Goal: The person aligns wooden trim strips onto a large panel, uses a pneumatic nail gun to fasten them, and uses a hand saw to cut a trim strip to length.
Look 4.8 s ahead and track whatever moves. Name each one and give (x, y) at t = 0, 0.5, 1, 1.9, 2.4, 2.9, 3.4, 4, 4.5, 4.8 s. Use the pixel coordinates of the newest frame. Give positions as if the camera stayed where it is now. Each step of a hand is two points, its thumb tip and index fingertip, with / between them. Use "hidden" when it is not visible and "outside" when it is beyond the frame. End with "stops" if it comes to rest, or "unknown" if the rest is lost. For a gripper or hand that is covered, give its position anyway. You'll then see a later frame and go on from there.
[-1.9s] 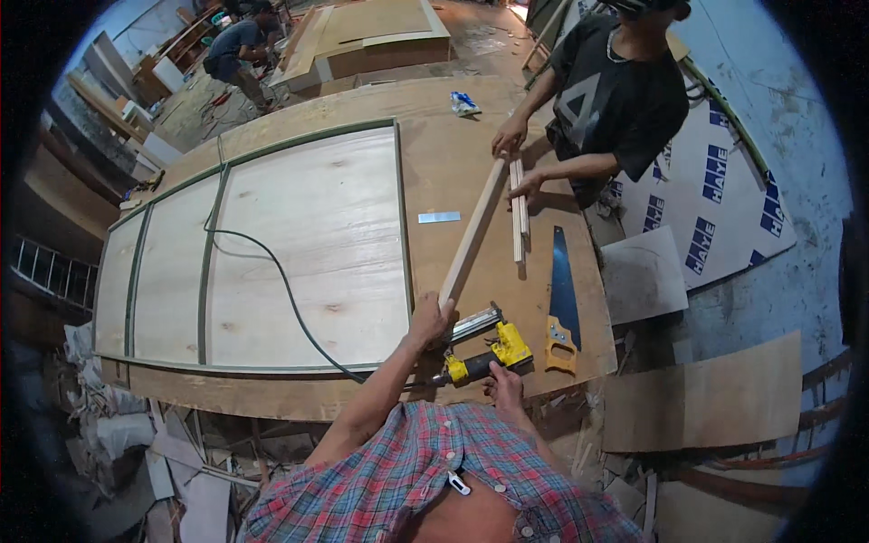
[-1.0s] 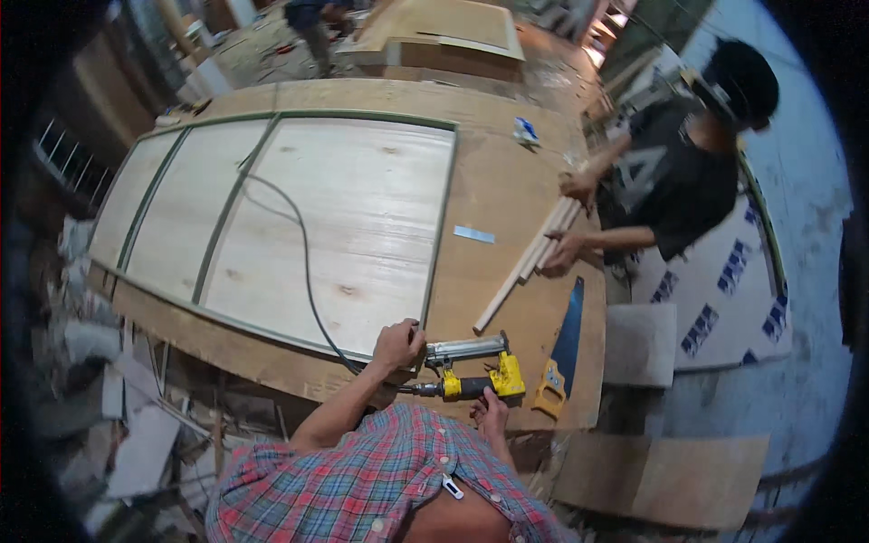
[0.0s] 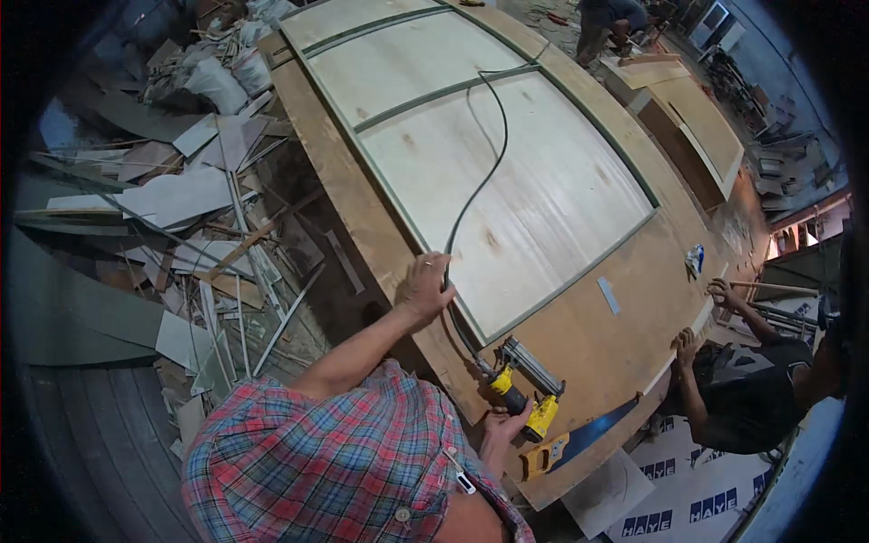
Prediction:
yellow pneumatic nail gun: (527, 390) (516, 405) (474, 307) (367, 172) (305, 164) (285, 191) (336, 200) (357, 236) (375, 242) (376, 241)
black air hose: (475, 193) (486, 175) (444, 127) (415, 103) (421, 108) stops
large green-edged plywood panel: (468, 149) (468, 149) (468, 149) (468, 149) (468, 149) (468, 149) (468, 149) (468, 149) (468, 149) (420, 89)
left hand: (456, 281)/(452, 262) (430, 273)/(429, 237) (381, 167)/(391, 153) (327, 110)/(338, 99) (369, 124)/(383, 121) (373, 138)/(384, 131) (378, 130)/(384, 135) (416, 93)/(423, 90) (309, 61)/(302, 71) (316, 67)/(307, 76)
right hand: (534, 396)/(517, 398) (531, 407)/(526, 404) (481, 320)/(489, 305) (377, 181)/(371, 179) (312, 178)/(323, 175) (289, 207)/(299, 206) (345, 215)/(347, 211) (370, 253)/(370, 249) (390, 245)/(388, 242) (392, 248)/(388, 243)

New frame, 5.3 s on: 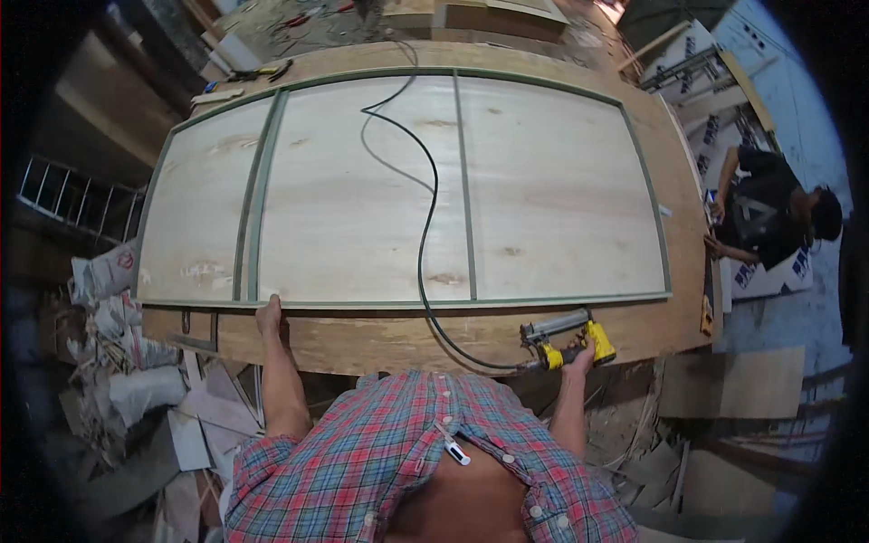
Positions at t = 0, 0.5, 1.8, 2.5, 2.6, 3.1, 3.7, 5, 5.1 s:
large green-edged plywood panel: (394, 193) (410, 203) (426, 199) stops
left hand: (275, 291)/(275, 306) (274, 289)/(283, 308) (480, 285)/(465, 282) (476, 287)/(461, 289) (471, 279)/(453, 282) (429, 76)/(430, 87) (466, 71)/(461, 81) (460, 173)/(457, 172) (458, 222)/(457, 217)
right hand: (589, 331)/(580, 333) (587, 332)/(578, 332) (477, 306)/(482, 299) (475, 306)/(479, 302) (471, 306)/(479, 303) (466, 306)/(473, 303) (464, 310)/(473, 309) (481, 291)/(482, 295) (492, 285)/(488, 289)

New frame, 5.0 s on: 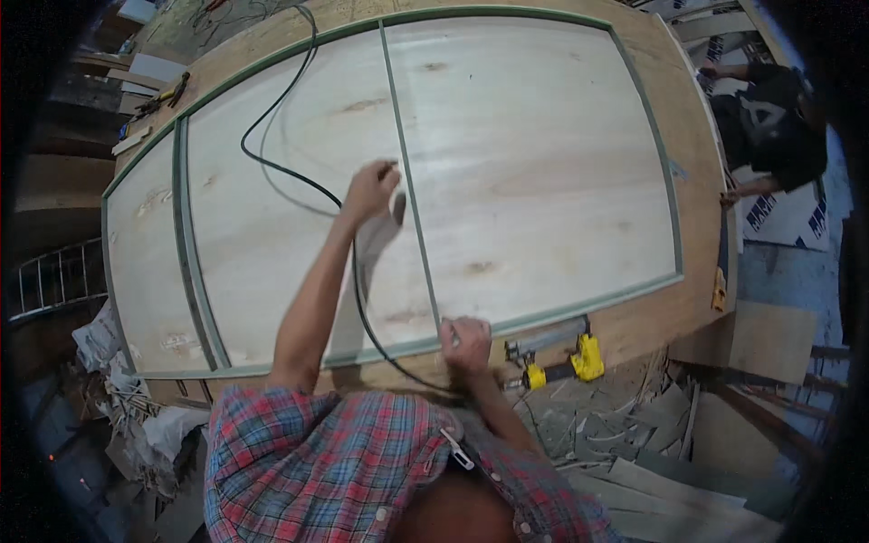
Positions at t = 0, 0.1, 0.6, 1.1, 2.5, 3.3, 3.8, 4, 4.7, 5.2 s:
yellow pneumatic nail gun: (557, 357) (557, 357) (557, 357) (557, 357) (557, 357) (557, 357) (557, 357) (557, 357) (565, 333) (558, 337)
green trim strip: (410, 183) (410, 183) (410, 183) (410, 183) (410, 183) (405, 148) (411, 178) stops
left hand: (398, 169)/(395, 165) (404, 243)/(403, 233) (424, 341)/(430, 317) (421, 333)/(429, 312) (374, 66)/(370, 71) (385, 55)/(380, 59) (377, 90)/(373, 93) (381, 187)/(375, 184) (304, 395)/(298, 400) (405, 339)/(400, 325)
right hand: (448, 320)/(450, 322) (460, 313)/(457, 315) (448, 314)/(451, 309) (444, 315)/(446, 310) (407, 25)/(401, 31) (391, 31)/(381, 28) (468, 185)/(460, 170) (564, 295)/(566, 282) (566, 338)/(572, 345) (567, 335)/(570, 336)

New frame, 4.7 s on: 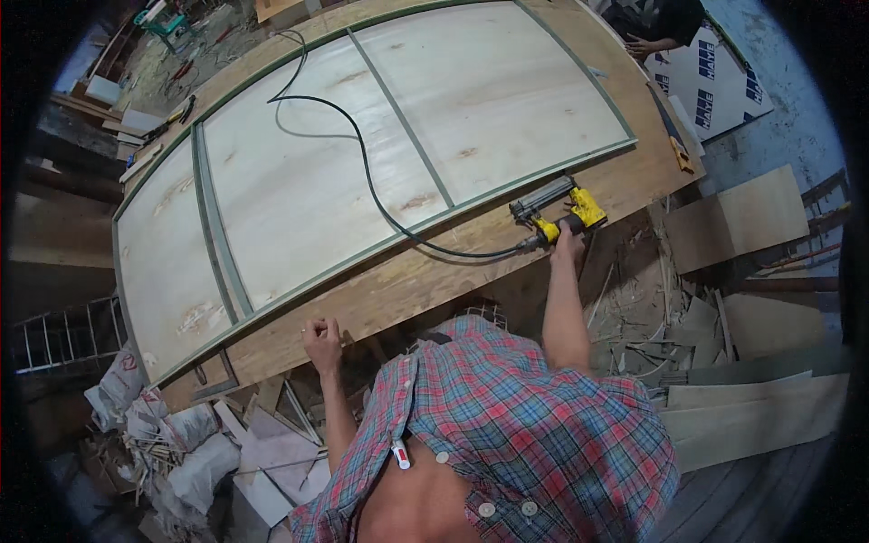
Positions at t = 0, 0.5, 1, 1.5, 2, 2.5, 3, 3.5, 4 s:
yellow pneumatic nail gun: (559, 213) (554, 214) (500, 271) (447, 265) (448, 262) stops
left hand: (332, 317)/(326, 326) (420, 205)/(413, 200) (448, 190)/(423, 176) (411, 184)/(438, 162) (411, 181)/(442, 160) stops
right hand: (562, 218)/(573, 231) (561, 209)/(566, 218) (508, 270)/(508, 262) (454, 266)/(459, 255) (452, 262)/(455, 248) (454, 260)/(459, 249) stops

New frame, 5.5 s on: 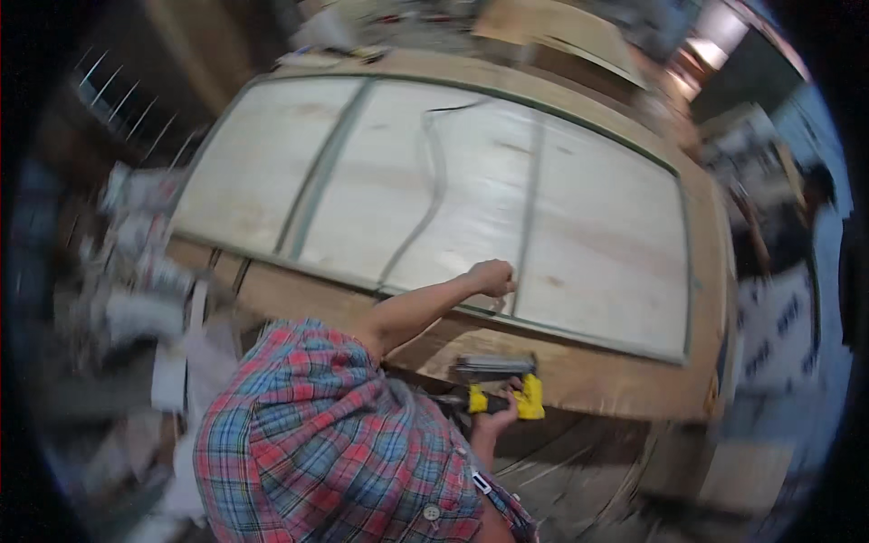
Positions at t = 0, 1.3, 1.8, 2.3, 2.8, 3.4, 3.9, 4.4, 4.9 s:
yellow pneumatic nail gun: (502, 388) (353, 333) (351, 317) (354, 313) (359, 323) (361, 335) (364, 336) stops
green trim strip: (327, 166) (312, 165) (337, 173) (345, 189) (283, 176) (266, 177) (294, 170) stops
left hand: (503, 287)/(498, 282) (296, 244)/(289, 236) (331, 243)/(331, 239) (303, 276)/(313, 269) (245, 254)/(260, 247) (245, 241)/(250, 237) (277, 229)/(284, 226) (281, 233)/(287, 231) (284, 234)/(286, 228)
right hand: (507, 390)/(512, 382) (357, 350)/(366, 343) (356, 337)/(364, 327) (356, 333)/(366, 323) (362, 342)/(373, 335) (357, 348)/(374, 343) (360, 353)/(376, 345) stops

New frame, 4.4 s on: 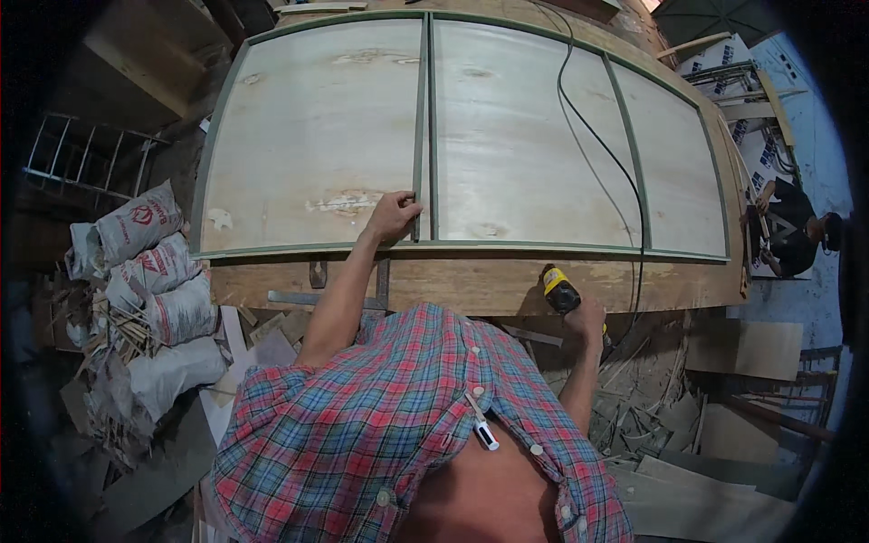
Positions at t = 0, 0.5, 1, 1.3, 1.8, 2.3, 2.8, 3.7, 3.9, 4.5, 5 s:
yellow pneumatic nail gun: (561, 292) (565, 291) (565, 292) (561, 294) (557, 295) (536, 304) (494, 304) (464, 293) stops
green trim strip: (420, 125) (427, 123) (430, 121) (430, 116) (432, 119) (433, 119) (436, 124) (437, 124) (438, 122) (436, 132) (434, 133)
left hand: (420, 204)/(416, 200) (429, 204)/(422, 197) (445, 209)/(430, 198) (445, 190)/(433, 176) (445, 193)/(436, 179) (445, 193)/(430, 159) (441, 209)/(443, 190) (441, 210)/(446, 197) stops
right hand: (572, 309)/(575, 296) (571, 306)/(576, 296) (573, 306)/(576, 291) (571, 308)/(572, 292) (562, 313)/(565, 294) (538, 317)/(541, 292) (494, 312)/(489, 292) (454, 303)/(453, 285) (457, 303)/(455, 284) stops

